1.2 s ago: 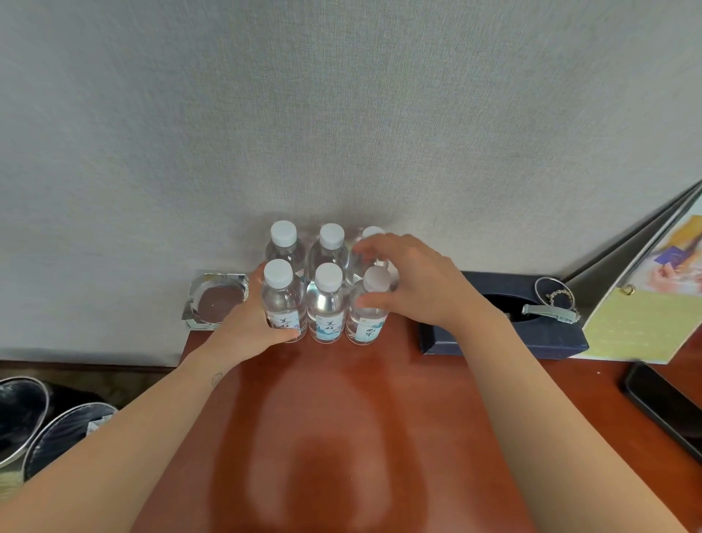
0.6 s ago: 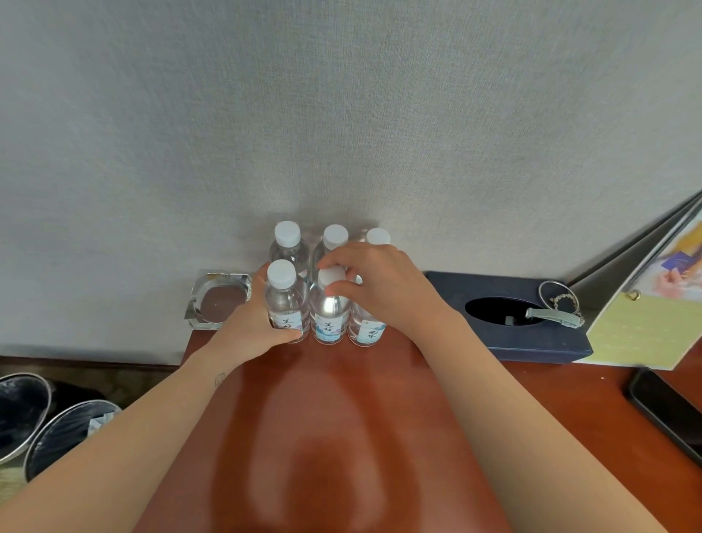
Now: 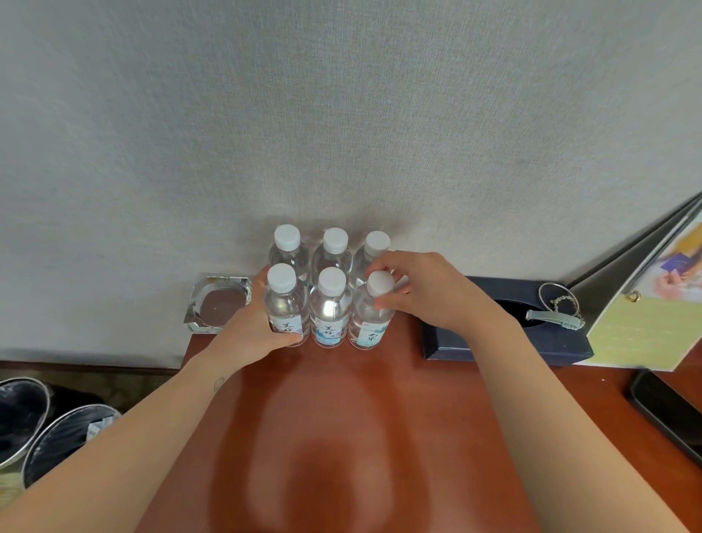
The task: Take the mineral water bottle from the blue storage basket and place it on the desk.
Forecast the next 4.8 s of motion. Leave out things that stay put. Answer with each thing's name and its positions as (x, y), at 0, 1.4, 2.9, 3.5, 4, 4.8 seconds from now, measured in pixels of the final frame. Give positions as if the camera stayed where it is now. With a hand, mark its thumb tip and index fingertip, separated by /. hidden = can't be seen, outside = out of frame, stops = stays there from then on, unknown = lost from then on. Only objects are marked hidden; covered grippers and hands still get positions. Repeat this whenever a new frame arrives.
clear water bottle with white cap: (286, 308) (288, 308) (305, 306) stops
clear water bottle with white cap: (330, 310) (332, 309) (349, 310) stops
clear water bottle with white cap: (372, 312) (374, 313) (392, 311) stops
clear water bottle with white cap: (288, 257) (291, 259) (309, 260) stops
clear water bottle with white cap: (332, 262) (334, 262) (352, 263) stops
clear water bottle with white cap: (371, 263) (373, 266) (390, 266) stops
left hand: (302, 338)/(275, 266) (298, 340)/(296, 276) (319, 341)/(300, 249) unknown
right hand: (374, 303)/(366, 279) (368, 340)/(383, 265) (385, 338)/(401, 256) (380, 338)/(405, 254) (399, 314)/(402, 274) (393, 261)/(397, 237)

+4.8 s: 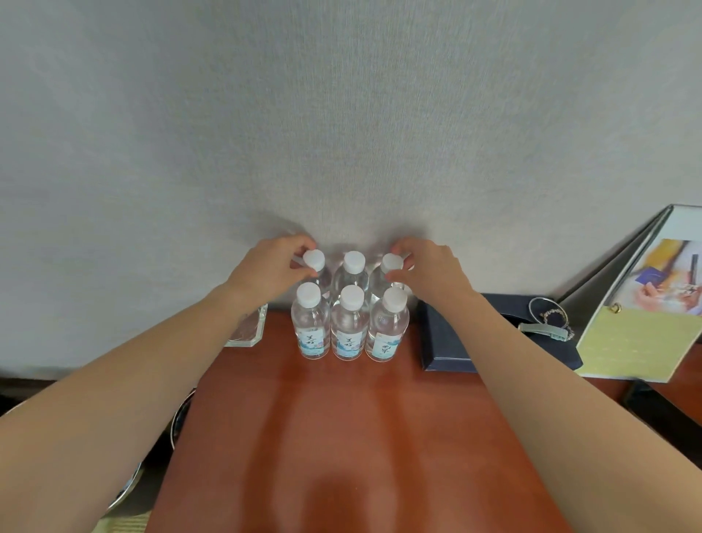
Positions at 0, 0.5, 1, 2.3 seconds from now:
right hand: (388, 278)/(391, 257) (392, 272)/(390, 256) (382, 265)/(384, 240) (385, 266)/(386, 254)

